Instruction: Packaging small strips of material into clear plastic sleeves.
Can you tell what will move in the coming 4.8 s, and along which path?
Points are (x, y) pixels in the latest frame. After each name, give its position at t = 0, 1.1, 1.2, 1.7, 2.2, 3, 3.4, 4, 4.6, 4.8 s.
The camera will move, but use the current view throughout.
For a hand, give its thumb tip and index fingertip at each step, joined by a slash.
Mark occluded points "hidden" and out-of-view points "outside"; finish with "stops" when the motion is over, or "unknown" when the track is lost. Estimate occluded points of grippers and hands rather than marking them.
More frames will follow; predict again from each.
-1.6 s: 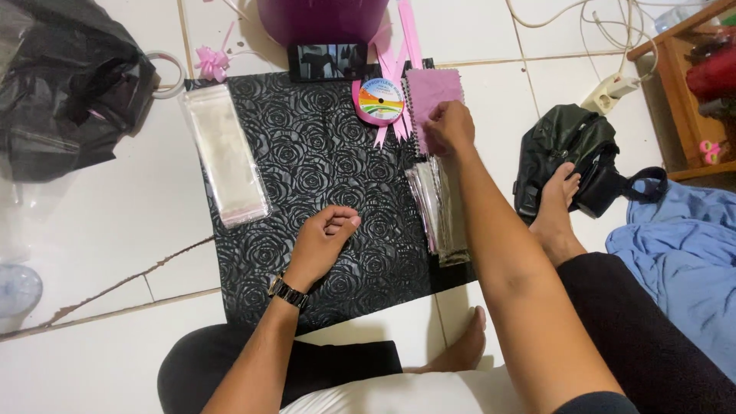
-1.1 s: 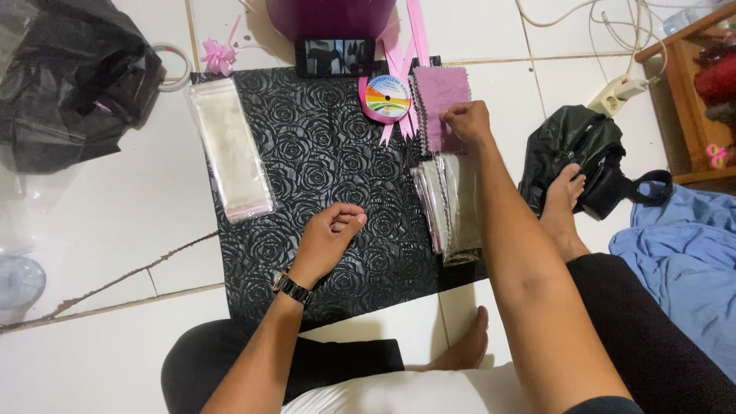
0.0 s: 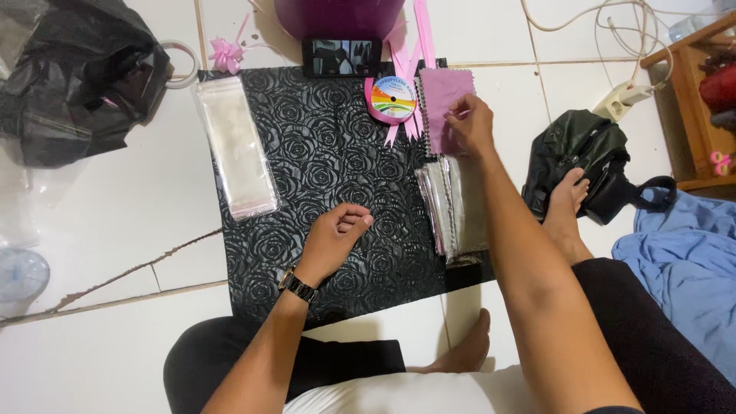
pink and grey cloth with zigzag edges: (446, 103) (451, 101) (451, 99) (511, 77) (376, 278) (339, 211) (340, 207) (338, 208) (327, 212) (324, 211)
left hand: (368, 219)/(367, 213) (370, 220)/(368, 213) (369, 220)/(368, 213) (361, 210)/(360, 201) (372, 266)/(368, 246) (314, 233)/(312, 227) (303, 214)/(292, 223) (334, 212)/(331, 214) (304, 205)/(298, 211) (312, 215)/(296, 202)
right hand: (447, 117)/(451, 110) (440, 119)/(438, 121) (448, 116)/(446, 118) (521, 70)/(517, 79) (378, 242)/(376, 240) (376, 228)/(369, 222) (376, 203)/(381, 202) (347, 197)/(347, 199) (331, 216)/(329, 193) (330, 216)/(330, 194)

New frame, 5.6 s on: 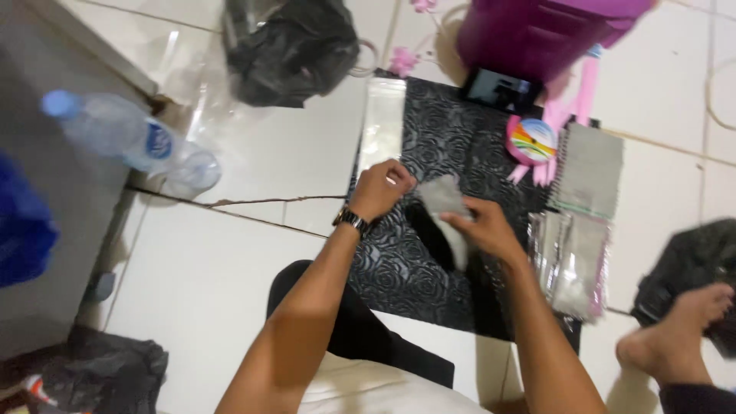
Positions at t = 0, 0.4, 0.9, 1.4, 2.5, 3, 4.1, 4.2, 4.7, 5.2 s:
pink and grey cloth with zigzag edges: (446, 219) (481, 223) (487, 214) (500, 230) (556, 240) (569, 228) (490, 243) (493, 240) (494, 240) (515, 238)
clear plastic sleeve: hidden hidden (293, 125) (438, 166) (477, 199) (482, 177) (470, 123) (470, 122) (459, 123) (490, 189)
left hand: (406, 181)/(405, 177) (299, 126)/(279, 95) (295, 141)/(292, 144) (433, 175)/(439, 173) (447, 176)/(434, 165) (432, 162)/(434, 156) (462, 173)/(485, 145) (460, 155)/(490, 126) (443, 158)/(450, 153) (474, 186)/(469, 186)
right hand: (444, 222)/(444, 210) (471, 217)/(476, 202) (477, 206)/(484, 194) (492, 213)/(490, 206) (550, 228)/(554, 220) (562, 209)/(568, 204) (483, 221)/(485, 221) (485, 220)/(487, 221) (489, 218)/(490, 218) (523, 208)/(498, 203)

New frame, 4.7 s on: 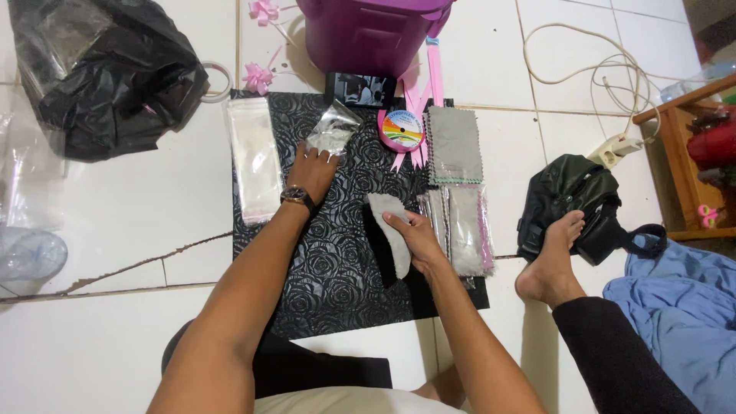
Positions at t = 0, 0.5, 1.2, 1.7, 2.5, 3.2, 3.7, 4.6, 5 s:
pink and grey cloth with zigzag edges: (392, 232) (404, 228) (399, 220) (392, 199) (366, 243) (368, 240) (366, 241) (367, 243) (360, 242)
clear plastic sleeve: (332, 129) (369, 190) (373, 215) (375, 206) (314, 182) (318, 180) (329, 187) (317, 196) (332, 187)
left hand: (328, 166)/(333, 159) (352, 191)/(348, 192) (368, 235)/(348, 197) (373, 246)/(374, 238) (342, 213)/(339, 216) (342, 210)/(346, 211) (359, 223)/(356, 213) (361, 224)/(356, 206) (345, 212)/(347, 201)
right hand: (381, 214)/(384, 213) (401, 199)/(382, 199) (384, 210)/(387, 201) (381, 184)/(385, 176) (361, 236)/(363, 231) (361, 227)/(367, 229) (356, 221)/(366, 227) (358, 216)/(365, 216) (353, 218)/(361, 219)

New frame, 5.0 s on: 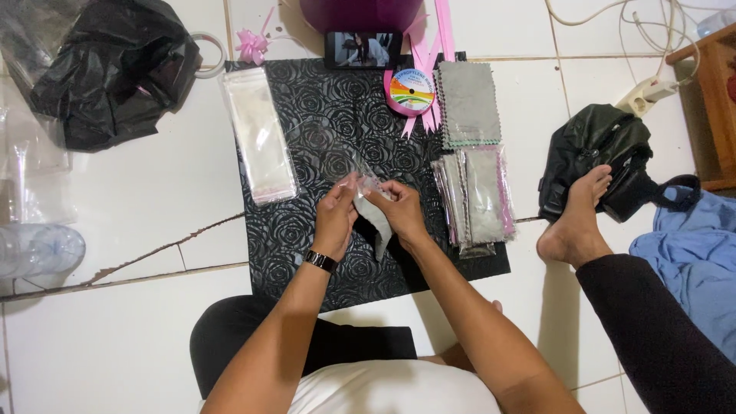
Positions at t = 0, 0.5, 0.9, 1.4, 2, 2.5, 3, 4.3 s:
left hand: (357, 184)/(358, 172) (360, 190)/(354, 168) (366, 189)/(365, 176) (361, 186)/(360, 177) (368, 191)/(360, 173) (363, 189)/(355, 174) (366, 189)/(359, 175) (354, 209)/(354, 203)
right hand: (365, 190)/(374, 190) (362, 191)/(372, 181) (368, 187)/(375, 187) (372, 188)/(373, 187) (371, 191)/(381, 202) (373, 186)/(379, 195) (373, 188)/(383, 191) (369, 89)/(374, 64)

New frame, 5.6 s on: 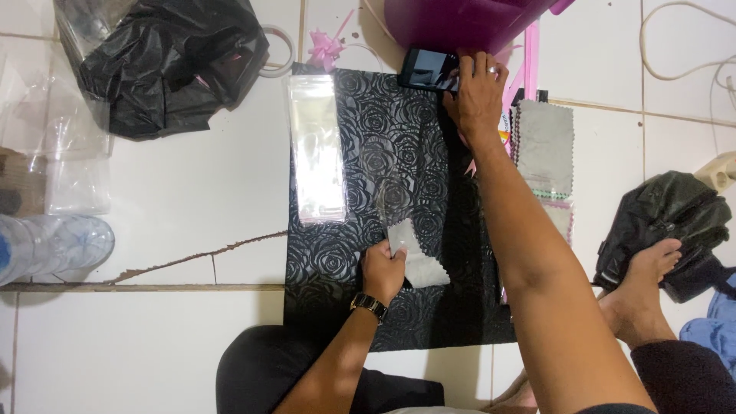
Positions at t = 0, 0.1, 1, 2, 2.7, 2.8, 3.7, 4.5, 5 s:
pink and grey cloth with zigzag edges: (414, 258) (413, 257) (416, 260) (415, 230) (427, 253) (427, 252) (449, 291) (443, 290) (436, 268)
clear plastic sleeve: (392, 201) (391, 201) (393, 203) (386, 194) (407, 220) (405, 219) (426, 265) (421, 264) (421, 242)
left hand: (403, 249)/(406, 249) (403, 249)/(405, 246) (404, 252)/(407, 259) (406, 229)/(402, 217) (424, 244)/(416, 227) (424, 250)/(415, 232) (449, 283)/(442, 273) (435, 281)/(433, 271) (437, 279)/(430, 255)
right hand: (447, 92)/(462, 59) (448, 91)/(463, 58) (450, 83)/(465, 47) (469, 177)/(459, 173) (427, 246)/(437, 243) (421, 248)/(433, 240) (455, 287)/(460, 266) (447, 297)/(451, 277) (441, 276)/(444, 261)

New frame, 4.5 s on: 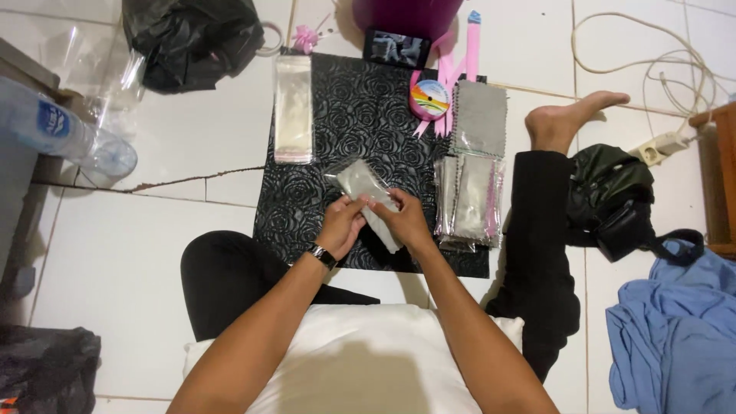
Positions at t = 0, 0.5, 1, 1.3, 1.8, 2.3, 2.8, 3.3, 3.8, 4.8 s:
pink and grey cloth with zigzag edges: (373, 204) (374, 195) (370, 189) (374, 192) (367, 187) (358, 178) (352, 165) (400, 171) (381, 171) (356, 190)
clear plastic sleeve: (355, 181) (362, 172) (359, 169) (363, 175) (355, 171) (350, 168) (347, 159) (400, 170) (381, 166) (359, 174)
left hand: (366, 196)/(368, 192) (373, 202)/(372, 187) (364, 190)/(369, 186) (373, 209)/(377, 200) (377, 203)/(381, 195) (380, 203)/(378, 191) (366, 190)/(366, 183) (353, 180)/(352, 169) (364, 166)/(367, 162) (345, 159)/(336, 148)
right hand: (373, 205)/(379, 194) (375, 199)/(382, 192) (379, 195)/(382, 196) (376, 195)/(382, 198) (374, 194)/(380, 198) (376, 191)/(383, 196) (384, 187)/(384, 191) (412, 151)/(411, 159) (408, 149)/(405, 155) (375, 170)/(372, 159)

